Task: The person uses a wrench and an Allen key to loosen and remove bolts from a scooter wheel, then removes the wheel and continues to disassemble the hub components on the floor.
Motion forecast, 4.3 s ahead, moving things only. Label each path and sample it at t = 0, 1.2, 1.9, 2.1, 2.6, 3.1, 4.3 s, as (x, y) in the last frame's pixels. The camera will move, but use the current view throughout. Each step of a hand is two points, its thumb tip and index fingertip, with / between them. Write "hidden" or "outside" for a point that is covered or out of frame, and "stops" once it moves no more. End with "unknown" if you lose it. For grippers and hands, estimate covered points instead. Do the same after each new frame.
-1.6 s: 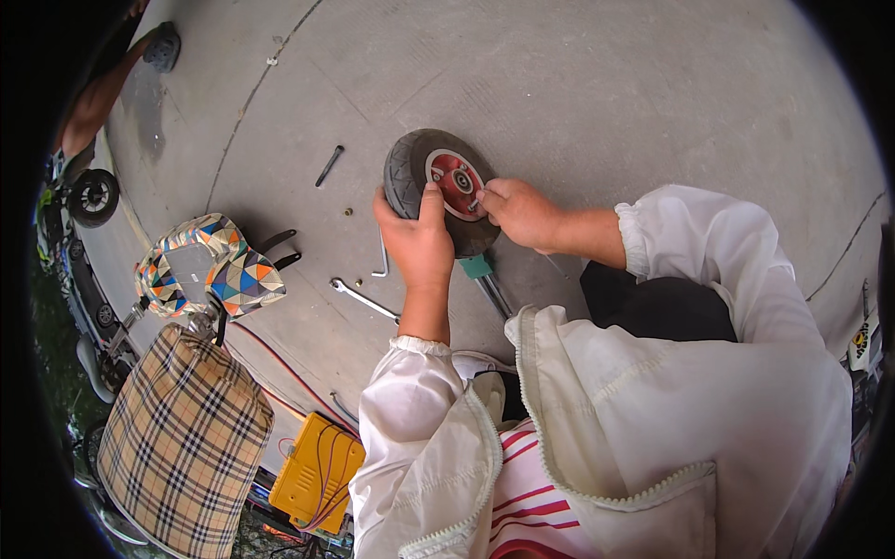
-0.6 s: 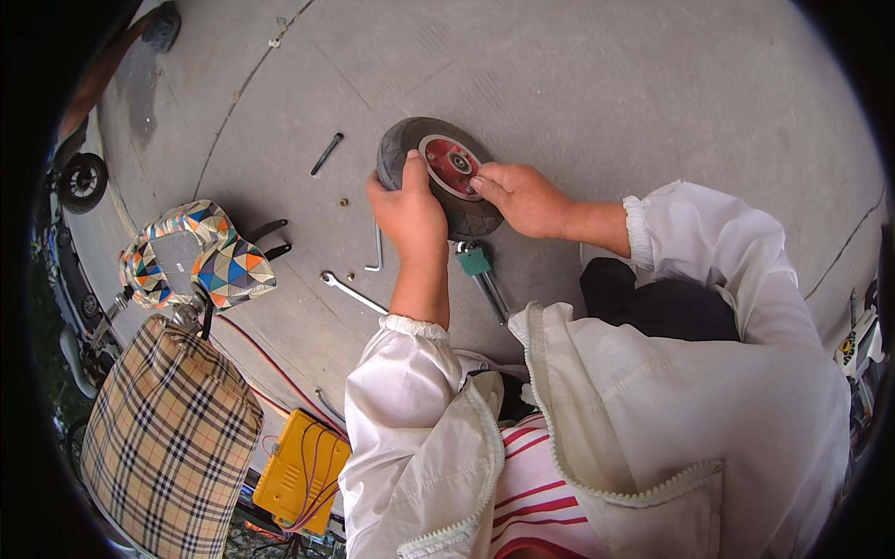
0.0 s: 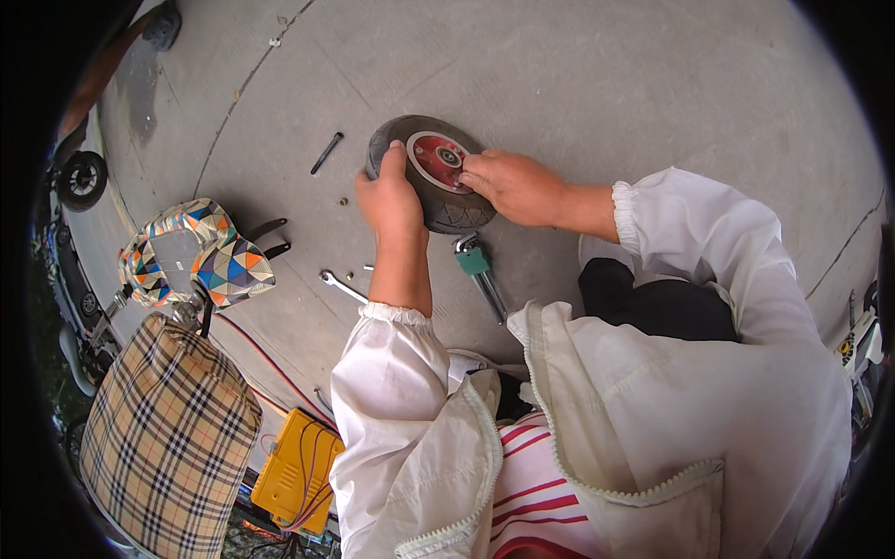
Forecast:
small black scooter wheel with red hub: (434, 170) (418, 140) (408, 157) (407, 171) (421, 196) (413, 186) hidden
long silver Allen key: hidden (466, 148) (456, 152) (467, 167) (474, 182) (448, 258) (384, 187)
left hand: (392, 143)/(388, 155) (379, 114)/(364, 134) (364, 134)/(357, 144) (364, 158)/(356, 159) (357, 199)/(351, 181) (336, 200)/(364, 179) unknown
right hand: (470, 178)/(475, 175) (471, 172)/(499, 177) (458, 160)/(481, 145) (468, 168)/(511, 150) (478, 151)/(483, 160) (466, 292)/(453, 294) (468, 204)/(447, 174)

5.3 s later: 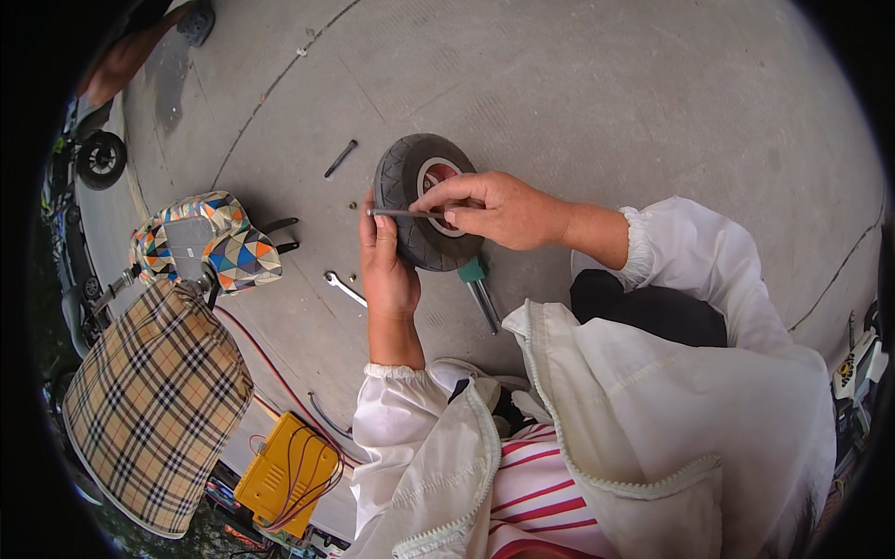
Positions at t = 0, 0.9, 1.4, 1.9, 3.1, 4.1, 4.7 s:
small black scooter wheel with red hub: (428, 197) (438, 198) (471, 189) (467, 201) (483, 169) stops
long silver Allen key: (411, 214) (423, 223) (450, 228) (521, 157) (508, 206) (484, 234) (480, 210)
left hand: (375, 214)/(377, 189) (389, 209)/(391, 185) (416, 190)/(436, 171) (444, 209)/(431, 202) (459, 209)/(446, 204) (460, 221)/(444, 217) (448, 204)/(453, 206)
right hand: (453, 218)/(426, 213) (464, 221)/(461, 207) (493, 214)/(488, 204) (530, 164)/(524, 153) (497, 210)/(490, 202) (487, 228)/(473, 220) (486, 216)/(482, 209)

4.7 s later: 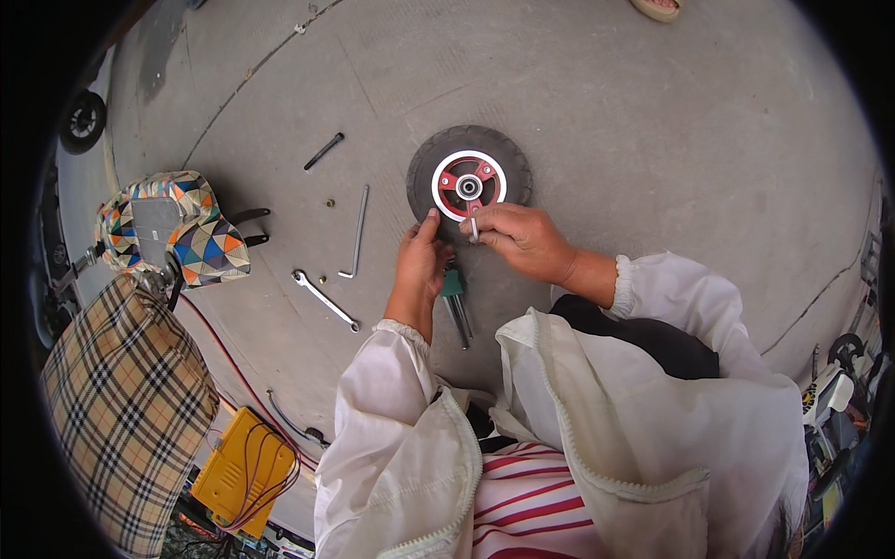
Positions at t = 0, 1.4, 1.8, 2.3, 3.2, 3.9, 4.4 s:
small black scooter wheel with red hub: (470, 183) (447, 181) (443, 180) (438, 184) (438, 189) (439, 185) (502, 163)
long silver Allen key: (474, 228) (509, 162) (513, 187) (506, 204) (487, 193) (494, 194) (521, 245)
left hand: (435, 213)/(438, 214) (437, 197)/(411, 184) (432, 200)/(406, 178) (421, 209)/(400, 184) (423, 215)/(401, 192) (423, 210)/(403, 188) (493, 204)/(470, 152)
right hand: (480, 235)/(476, 227) (536, 136)/(495, 148) (553, 184)/(526, 174) (522, 213)/(507, 203) (520, 196)/(494, 172) (539, 191)/(525, 177) (525, 240)/(514, 259)

